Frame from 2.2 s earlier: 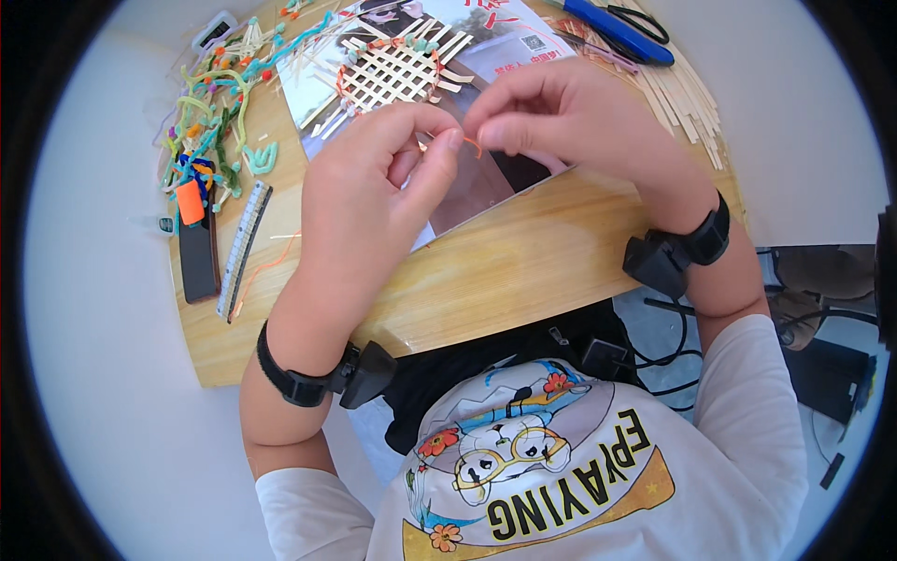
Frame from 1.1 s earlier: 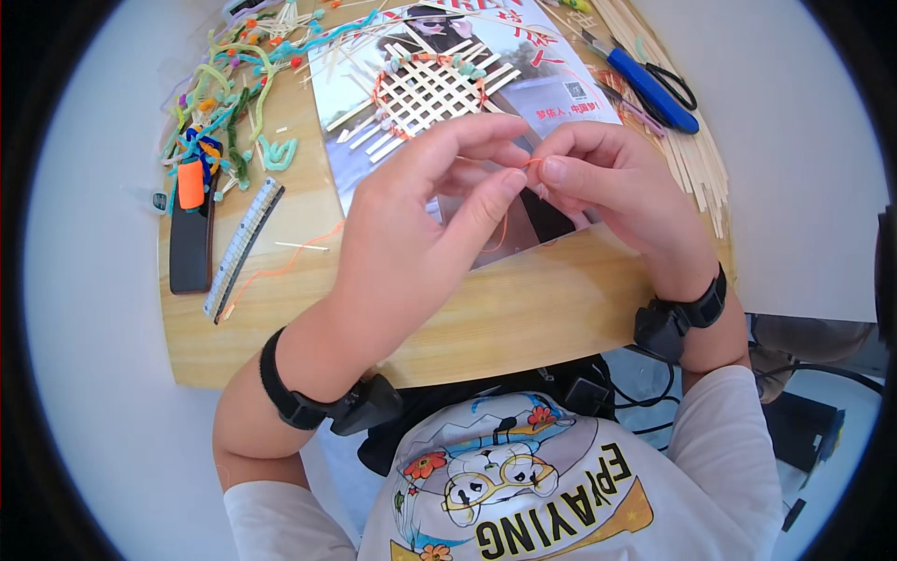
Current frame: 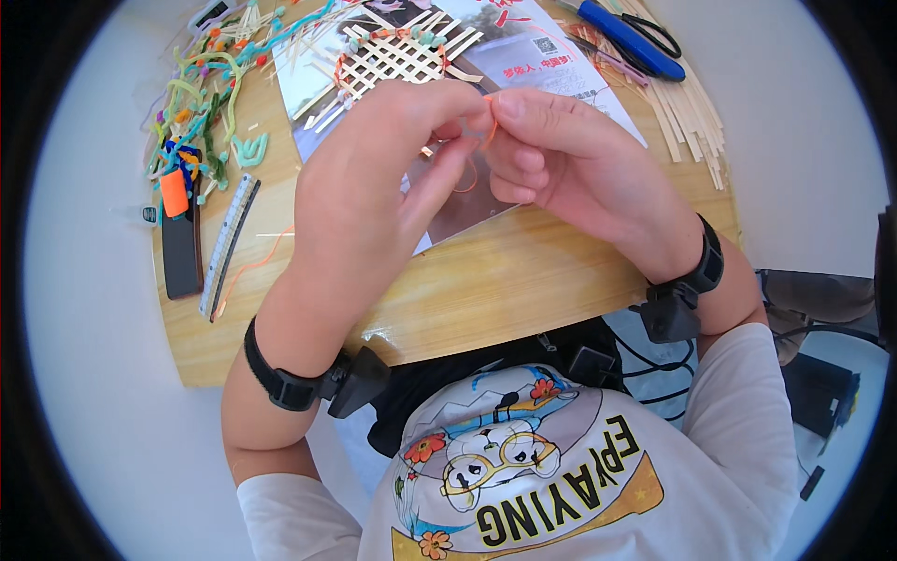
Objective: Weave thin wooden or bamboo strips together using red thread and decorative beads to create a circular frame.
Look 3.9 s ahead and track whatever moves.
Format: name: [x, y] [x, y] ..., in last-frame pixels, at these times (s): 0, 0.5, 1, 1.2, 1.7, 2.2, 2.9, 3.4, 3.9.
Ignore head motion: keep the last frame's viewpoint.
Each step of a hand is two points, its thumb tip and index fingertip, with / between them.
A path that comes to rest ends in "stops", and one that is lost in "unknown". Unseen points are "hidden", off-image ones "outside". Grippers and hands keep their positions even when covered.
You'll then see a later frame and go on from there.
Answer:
orange-red thread: [491, 129] [489, 146] [485, 122] [485, 121] [486, 126] [475, 114] [482, 117] [487, 112] [477, 113]
left hand: [462, 145]/[474, 99] [472, 158]/[482, 132] [470, 133]/[463, 113] [466, 126]/[444, 103] [468, 132]/[463, 112] [461, 125]/[456, 110] [468, 133]/[462, 114] [468, 124]/[462, 114] [457, 124]/[449, 112]
right hand: [512, 94]/[477, 128] [504, 109]/[468, 143] [508, 118]/[481, 124] [510, 127]/[487, 121] [510, 142]/[491, 123] [515, 144]/[515, 120] [510, 136]/[501, 113] [537, 114]/[528, 101] [548, 82]/[529, 50]

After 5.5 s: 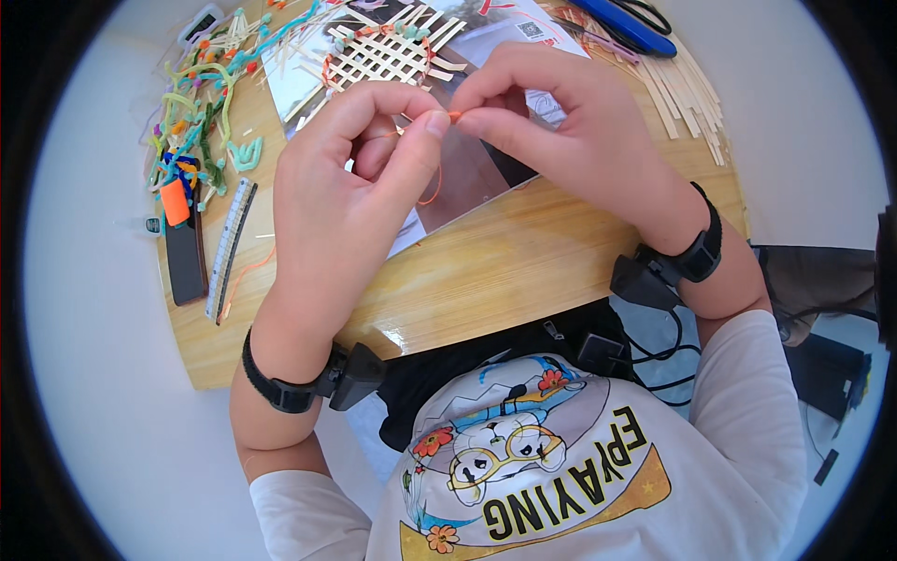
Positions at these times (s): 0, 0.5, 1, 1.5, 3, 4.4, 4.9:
orange-red thread: [454, 116] [467, 145] [449, 114] [451, 120] [455, 123] [450, 114] [450, 123]
left hand: [436, 118]/[433, 117] [437, 151]/[454, 123] [433, 135]/[418, 117] [426, 136]/[405, 116] [419, 144]/[414, 111] [442, 162]/[441, 144] [432, 147]/[402, 115]
right hand: [468, 125]/[462, 111] [473, 111]/[434, 138] [477, 123]/[445, 123] [473, 129]/[451, 120] [476, 133]/[453, 120] [478, 122]/[446, 144] [471, 132]/[454, 125]

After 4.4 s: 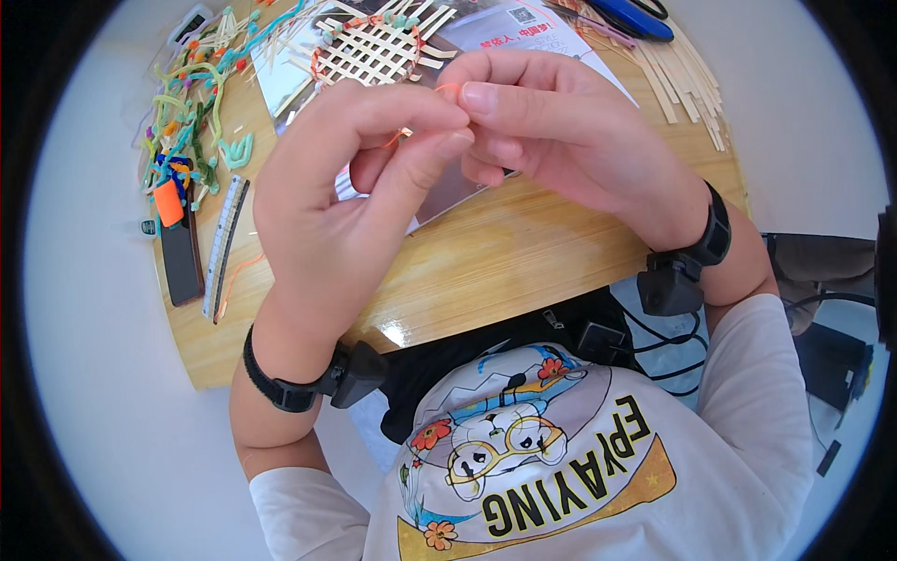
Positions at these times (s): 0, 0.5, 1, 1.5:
orange-red thread: [448, 88] [449, 96] [458, 100] [463, 104]
left hand: [441, 141]/[440, 120] [430, 122]/[398, 89] [412, 129]/[407, 96] [423, 122]/[408, 90]
right hand: [479, 93]/[445, 119] [472, 103]/[453, 100] [483, 106]/[457, 97] [489, 115]/[472, 95]

